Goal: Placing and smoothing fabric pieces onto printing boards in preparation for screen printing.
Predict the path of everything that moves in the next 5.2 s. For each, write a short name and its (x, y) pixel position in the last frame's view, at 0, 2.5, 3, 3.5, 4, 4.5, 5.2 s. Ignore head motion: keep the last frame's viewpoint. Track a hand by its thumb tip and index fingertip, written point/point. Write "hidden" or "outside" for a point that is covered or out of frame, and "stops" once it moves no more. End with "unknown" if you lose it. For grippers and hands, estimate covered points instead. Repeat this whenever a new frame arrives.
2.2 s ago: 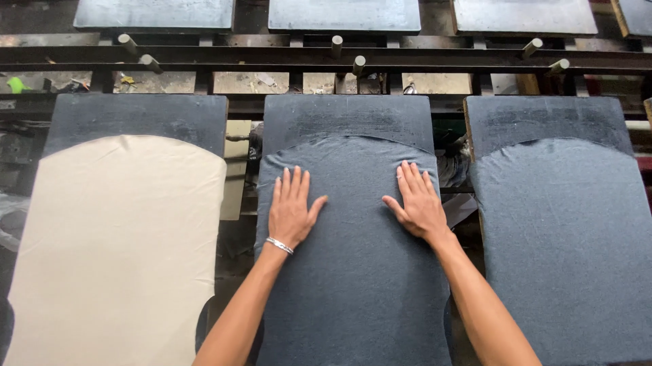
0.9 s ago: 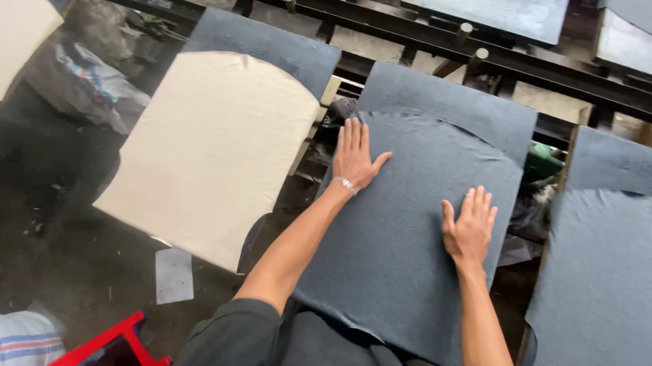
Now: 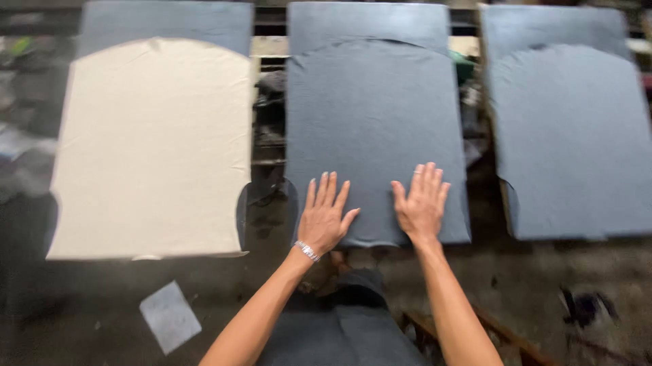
cream fabric piece: (153, 150) (154, 167) (171, 152) (159, 146) (163, 151) (157, 141) (170, 144)
left hand: (358, 211)/(348, 183) outside (127, 306)/(135, 301) (19, 251)/(14, 249) (122, 148)/(122, 126) (136, 121)/(141, 93) (160, 78)/(164, 55)
right hand: (393, 183)/(420, 168) (220, 222)/(218, 242) (170, 136)/(207, 107) (129, 210)/(133, 165) (168, 102)/(195, 74) (161, 142)/(152, 106) (157, 96)/(159, 68)

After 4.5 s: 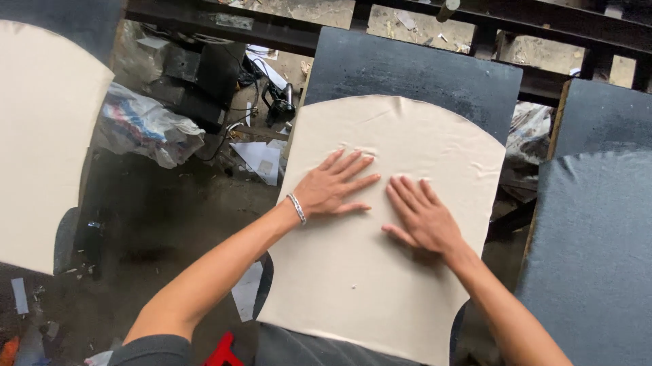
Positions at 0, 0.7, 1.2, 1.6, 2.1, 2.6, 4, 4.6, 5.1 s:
cream fabric piece: (379, 226) (384, 223) (381, 228) (378, 226) (378, 232) (380, 234) (366, 244) stops
left hand: (371, 206)/(380, 174) (393, 149)/(402, 121) (398, 121)/(396, 88) (393, 138)/(392, 108) (372, 140)/(358, 106) (391, 322)/(393, 271) (191, 359)/(195, 360) (185, 339)/(191, 338) (162, 333)/(168, 331)
right hand: (384, 228)/(385, 187) (387, 172)/(394, 137) (396, 134)/(409, 103) (374, 164)/(396, 127) (373, 219)/(402, 190) (414, 209)/(443, 185) (255, 302)/(304, 270) (262, 285)/(302, 271) (383, 316)/(440, 305)

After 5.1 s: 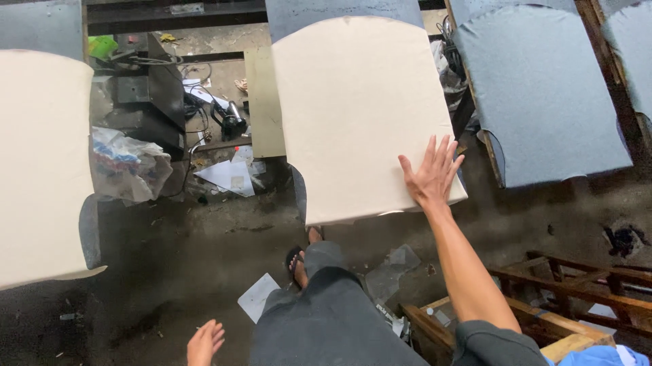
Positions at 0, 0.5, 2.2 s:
left hand: (212, 321)/(215, 323) (260, 314)/(256, 318) (0, 330)/(29, 322)
right hand: (402, 157)/(436, 135) (392, 145)/(426, 125) (144, 157)/(148, 156)

